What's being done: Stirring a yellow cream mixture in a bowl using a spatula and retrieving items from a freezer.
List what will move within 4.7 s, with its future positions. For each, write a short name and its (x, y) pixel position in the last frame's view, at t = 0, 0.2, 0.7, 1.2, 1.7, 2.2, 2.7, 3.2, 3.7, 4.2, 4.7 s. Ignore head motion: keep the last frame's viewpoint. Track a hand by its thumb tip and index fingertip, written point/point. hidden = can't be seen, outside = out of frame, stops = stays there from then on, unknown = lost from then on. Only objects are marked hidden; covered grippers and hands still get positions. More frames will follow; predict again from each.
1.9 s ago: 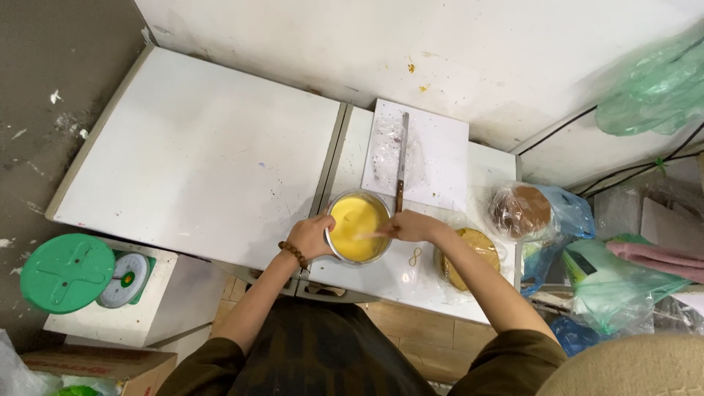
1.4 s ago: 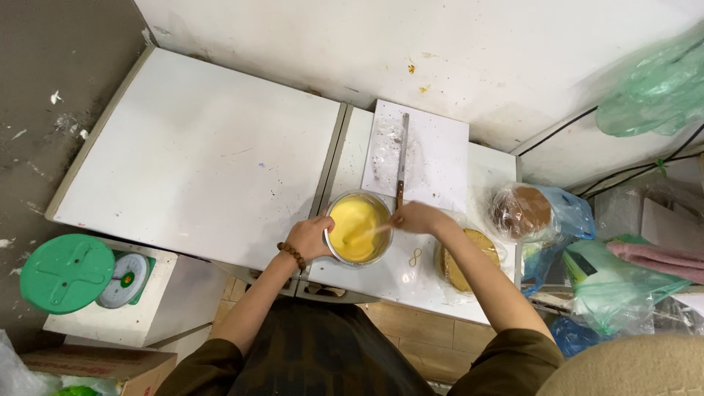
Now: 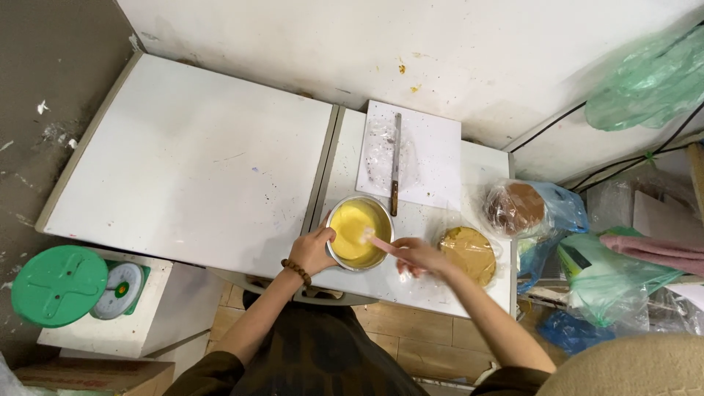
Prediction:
pink-handled spatula: (384, 245) (385, 226) (383, 268) (385, 235) (389, 228) (388, 226) (384, 231) (384, 232) (397, 261) (394, 239) (384, 273)
right hand: (389, 244)/(389, 252) (397, 232)/(388, 227) (390, 267)/(388, 283) (388, 245)/(383, 243) (395, 237)/(388, 231) (397, 237)/(393, 233) (399, 242)/(395, 243) (397, 238)/(395, 240) (406, 269)/(404, 271) (408, 253)/(400, 243) (391, 272)/(389, 289)

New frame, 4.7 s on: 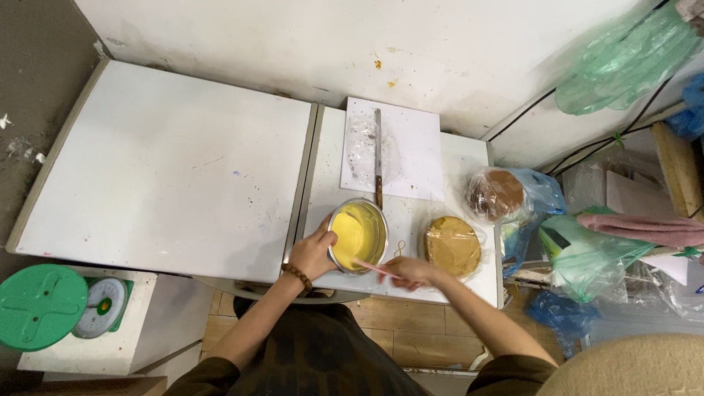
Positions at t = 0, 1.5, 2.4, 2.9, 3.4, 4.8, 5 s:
steel mixing bowl: (357, 235) (355, 235) (356, 233) (353, 231) (339, 218) stops
pink-handled spatula: (374, 268) (376, 225) (371, 208) (371, 241) (387, 246) (357, 199) (360, 202)
left hand: (340, 261)/(330, 243) (338, 266)/(327, 242) (338, 262)/(326, 238) (340, 263)/(326, 239) (323, 251)/(306, 230) stops
right hand: (381, 267)/(381, 284) (388, 235)/(384, 235) (387, 211)/(380, 211) (381, 245)/(376, 249) (412, 269)/(399, 256) (365, 191)/(360, 193) (376, 196)/(377, 201)

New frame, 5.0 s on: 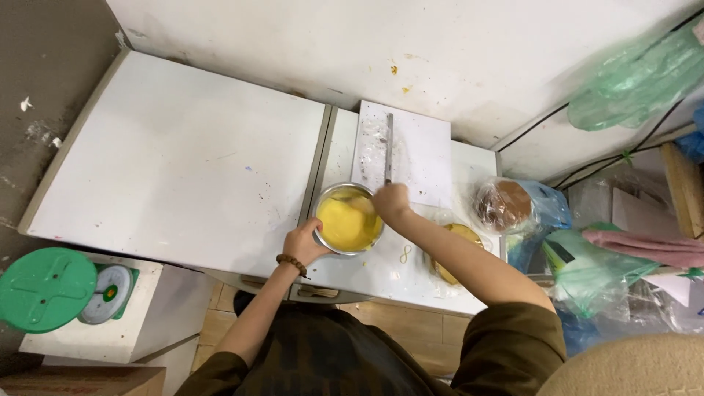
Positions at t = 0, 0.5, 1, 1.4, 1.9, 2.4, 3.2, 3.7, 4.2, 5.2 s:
steel mixing bowl: (349, 218) (351, 218) (351, 220) (352, 220) (353, 222) (355, 222) (360, 227) stops
pink-handled spatula: (371, 205) (377, 214) (378, 210) (372, 224) (374, 223) (375, 211) (389, 219) (370, 241) (369, 241) (365, 206)
left hand: (338, 251)/(319, 230) (338, 250)/(321, 232) (337, 251)/(322, 232) (338, 251)/(322, 231) (339, 253)/(322, 233) (340, 253)/(323, 232) (344, 255)/(333, 232) stops
right hand: (387, 200)/(388, 205) (388, 222)/(387, 222) (384, 212)/(384, 210) (378, 222)/(375, 220) (387, 216)/(384, 217) (387, 208)/(385, 207) (415, 223)/(402, 219) (381, 242)/(365, 252) (379, 244)/(378, 243) (377, 211)/(370, 208)

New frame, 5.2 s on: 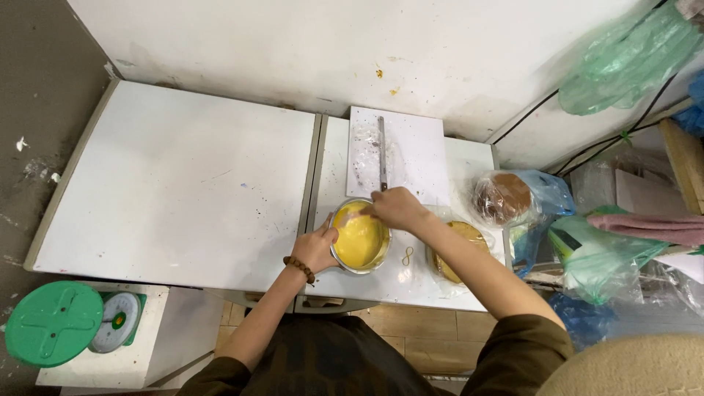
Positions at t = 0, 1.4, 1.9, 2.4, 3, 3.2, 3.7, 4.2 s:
pink-handled spatula: (362, 211) (395, 258) (402, 239) (369, 245) (363, 235) (353, 231) (352, 237) (349, 251)
right hand: (374, 215)/(367, 213) (409, 262)/(412, 264) (417, 243)/(418, 239) (378, 249)/(378, 251) (376, 248)/(375, 250) (369, 240)/(368, 241) (362, 240)/(361, 244) (361, 261)/(361, 267)

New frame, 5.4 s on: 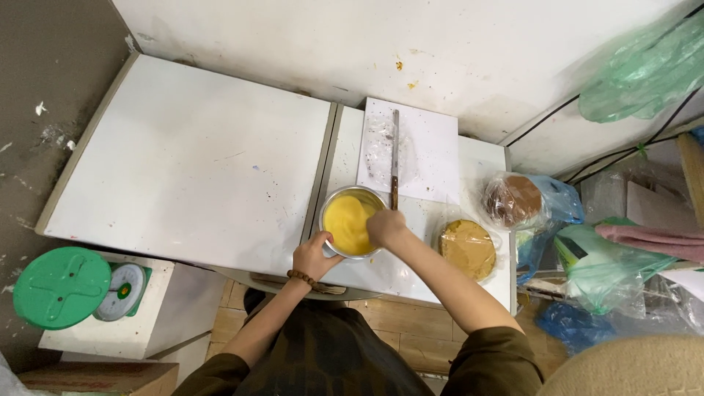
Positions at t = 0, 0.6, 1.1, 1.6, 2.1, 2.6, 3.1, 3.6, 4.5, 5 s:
steel mixing bowl: (354, 222) (354, 220) (356, 223) (356, 228) (357, 229) (355, 229) (362, 228) (374, 230) (357, 227) (356, 227)
pink-handled spatula: (371, 213) (364, 234) (374, 235) (391, 237) (444, 250) (405, 241) (436, 221) (413, 240) (384, 213) (370, 226)
left hand: (342, 256)/(330, 242) (342, 255)/(330, 239) (339, 256)/(326, 232) (336, 257)/(325, 231) (331, 256)/(323, 231) (331, 255)/(323, 229) (336, 254)/(329, 228) (356, 255)/(349, 231) (340, 257)/(326, 237) (334, 253)/(325, 224)
right hand: (379, 236)/(381, 234) (375, 230)/(376, 229) (388, 232)/(389, 233) (416, 251)/(407, 245) (474, 264)/(464, 259) (423, 250)/(419, 251) (466, 231)/(462, 229) (437, 246)/(439, 248) (397, 226)/(391, 219) (384, 231)/(378, 228)

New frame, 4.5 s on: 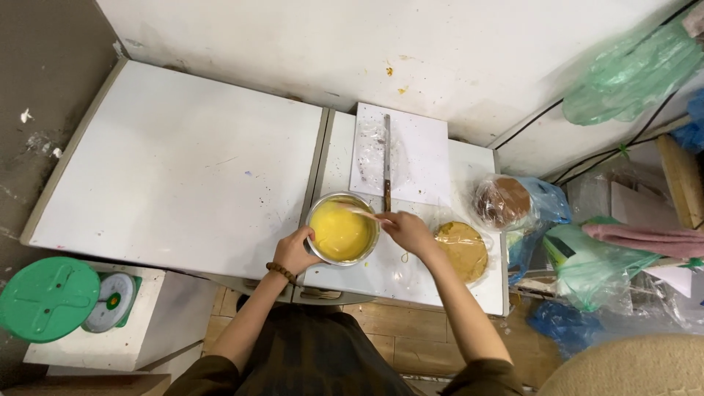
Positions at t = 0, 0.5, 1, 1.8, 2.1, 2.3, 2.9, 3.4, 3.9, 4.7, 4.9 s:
pink-handled spatula: (368, 215) (355, 227) (360, 222) (358, 217) (364, 218) (353, 228) (366, 219) (353, 238) (355, 247) (363, 236) (347, 239)
left hand: (326, 259)/(311, 239) (319, 255)/(310, 226) (293, 197)/(304, 193) (274, 202)/(305, 202) (275, 202)/(303, 198) (278, 204)/(307, 198) (319, 260)/(302, 212) (333, 265)/(311, 226) (325, 265)/(310, 239) stops
right hand: (382, 227)/(376, 220) (369, 233)/(363, 230) (381, 229)/(374, 224) (378, 226)/(372, 222) (380, 226)/(376, 223) (369, 233)/(364, 230) (383, 227)/(376, 223) (358, 239)/(356, 256) (369, 247)/(369, 245) (371, 235)/(369, 227) (358, 239)/(352, 238)

